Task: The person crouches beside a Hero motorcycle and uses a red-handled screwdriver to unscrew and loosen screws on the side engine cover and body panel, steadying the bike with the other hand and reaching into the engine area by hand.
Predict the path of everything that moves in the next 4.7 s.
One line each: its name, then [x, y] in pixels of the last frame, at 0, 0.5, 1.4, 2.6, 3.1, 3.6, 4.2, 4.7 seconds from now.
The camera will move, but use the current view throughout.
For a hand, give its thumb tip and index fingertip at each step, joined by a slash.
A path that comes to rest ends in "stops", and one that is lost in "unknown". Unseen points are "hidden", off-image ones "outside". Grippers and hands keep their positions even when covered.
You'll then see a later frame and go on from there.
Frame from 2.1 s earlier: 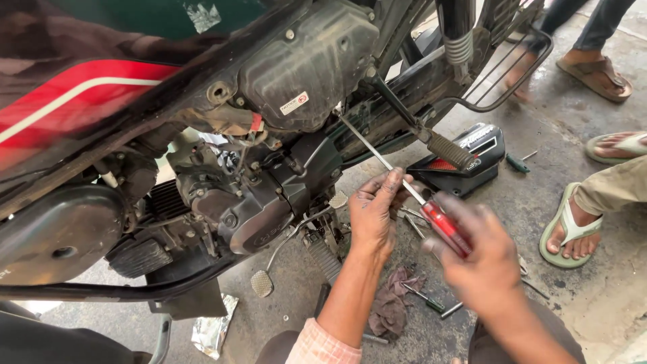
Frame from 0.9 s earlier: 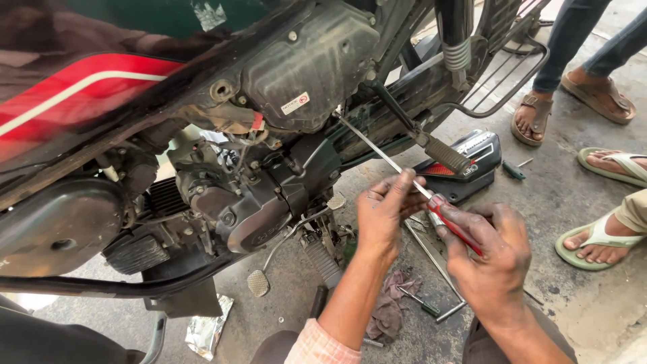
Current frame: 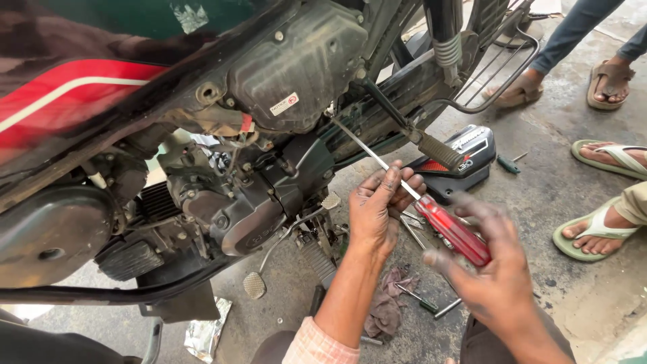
red-handled screwdriver: [421, 200] [421, 201] [425, 193] [419, 194] [424, 182] [418, 189] [419, 195] [411, 201]
right hand: [447, 242]/[449, 211] [465, 242]/[453, 227] [461, 238]/[456, 209] [439, 238]/[444, 199] [444, 220]/[439, 197] [449, 222]/[439, 184] [430, 231]/[433, 192] [455, 215]/[429, 227]

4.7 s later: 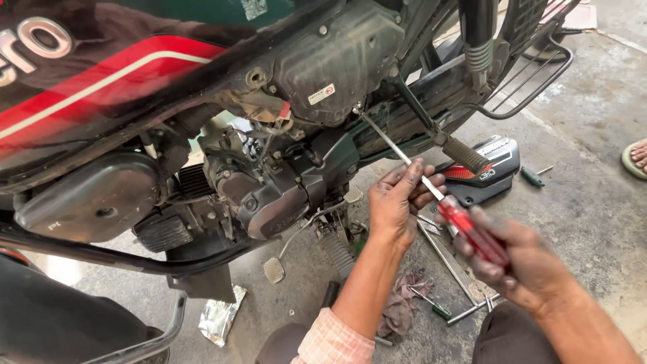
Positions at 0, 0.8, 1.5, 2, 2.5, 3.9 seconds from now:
left hand: [416, 164]/[423, 162] [410, 161]/[417, 157] [408, 157]/[416, 152] [412, 156]/[420, 156] [410, 154]/[419, 152] [360, 114]/[371, 109]
right hand: [485, 214]/[457, 225] [451, 226]/[466, 186] [485, 229]/[471, 186] [470, 225]/[470, 191] [465, 235]/[479, 208] [474, 238]/[463, 223]

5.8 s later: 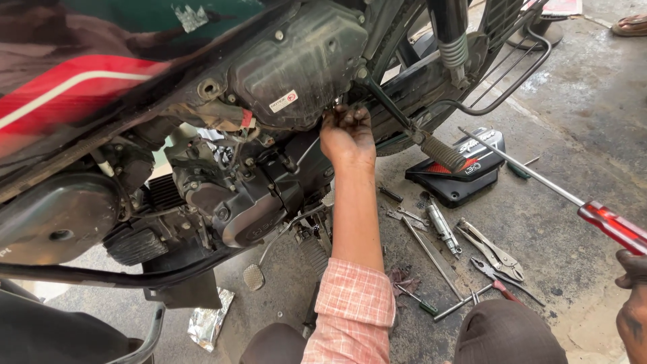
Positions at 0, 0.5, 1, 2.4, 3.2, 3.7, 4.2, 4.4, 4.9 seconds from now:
red-handled screwdriver: [582, 205] hidden hidden [496, 152] [506, 157] [497, 158] [485, 159] [485, 158] [490, 157]
left hand: [329, 112]/[335, 111] [325, 116]/[328, 112] [331, 115]/[334, 115] [326, 108]/[327, 111] [319, 113]/[329, 113] [322, 100]/[337, 103] [315, 116]/[333, 108] [318, 113]/[328, 110] [319, 109]/[327, 105]

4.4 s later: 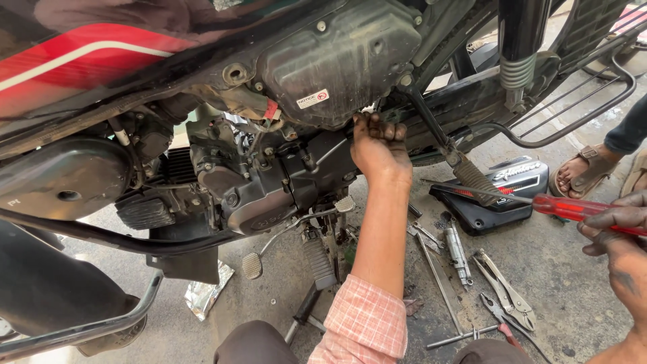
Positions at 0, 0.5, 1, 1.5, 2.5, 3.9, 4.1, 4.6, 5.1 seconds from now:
red-handled screwdriver: [534, 203] [540, 203] [536, 200] [537, 203] [539, 201] hidden [533, 194] [539, 210] [565, 184]
small metal screw: hidden hidden hidden hidden hidden [360, 124] [369, 142] hidden hidden
left hand: [358, 119]/[369, 119] [360, 116]/[369, 114] [359, 118]/[369, 118] [358, 120]/[369, 119] [355, 120]/[366, 118] [357, 124]/[365, 130] [364, 149]/[375, 163] [394, 270]/[386, 273] [446, 215]/[454, 200]

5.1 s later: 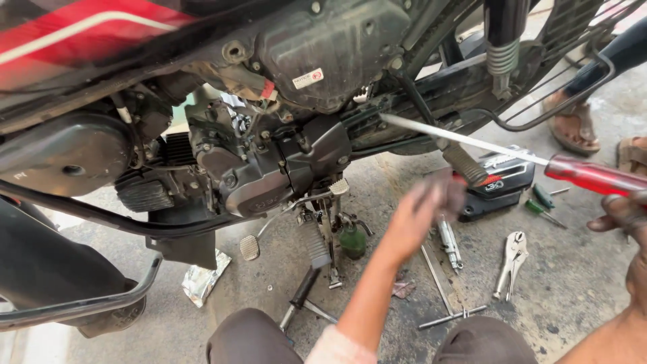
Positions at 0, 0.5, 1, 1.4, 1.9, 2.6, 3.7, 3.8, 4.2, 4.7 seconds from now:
red-handled screwdriver: [550, 165] [454, 198] [422, 163] [418, 163] [413, 154] [414, 132] [420, 152] [424, 155] stops
left hand: [440, 192]/[447, 179] [395, 104]/[412, 110] [369, 73]/[388, 83] [368, 72]/[386, 85] [362, 63]/[380, 82] [402, 152]/[420, 147] [396, 119]/[422, 111] [396, 120]/[420, 112] [387, 109]/[417, 101] [378, 105]/[404, 99]
right hand: [609, 207]/[612, 208] [476, 255]/[483, 201] [446, 217]/[445, 172] [444, 214]/[443, 169] [465, 180]/[417, 181] [450, 209]/[409, 138] [464, 218]/[431, 183] [474, 222]/[455, 180] [446, 236]/[452, 185] [425, 263]/[509, 164]

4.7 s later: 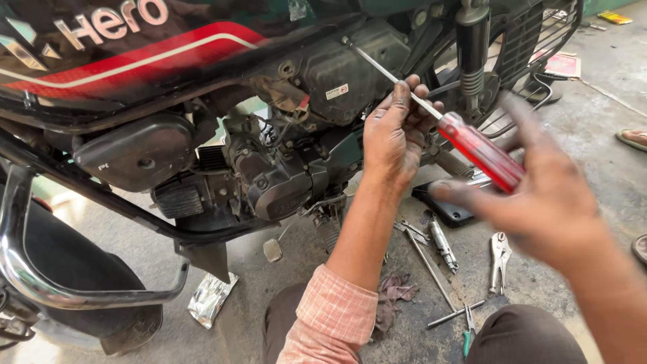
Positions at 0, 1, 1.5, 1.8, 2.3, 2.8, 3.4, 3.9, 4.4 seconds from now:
red-handled screwdriver: [441, 118] [442, 116] [436, 105] [445, 107] [442, 104] [448, 106] [452, 114] [451, 105] [447, 103]
left hand: [399, 85]/[418, 80] [397, 80]/[416, 73] [392, 76]/[411, 67] [395, 75]/[413, 67] [422, 80]/[443, 81] [426, 81]/[449, 77] [420, 85]/[443, 82] stops
right hand: [454, 188]/[508, 108] [495, 159]/[485, 159] [493, 154]/[467, 115] [476, 153]/[467, 154] [496, 147]/[471, 112] [501, 162]/[499, 130] [493, 169]/[499, 151] [501, 162]/[498, 129] [504, 166]/[506, 129]

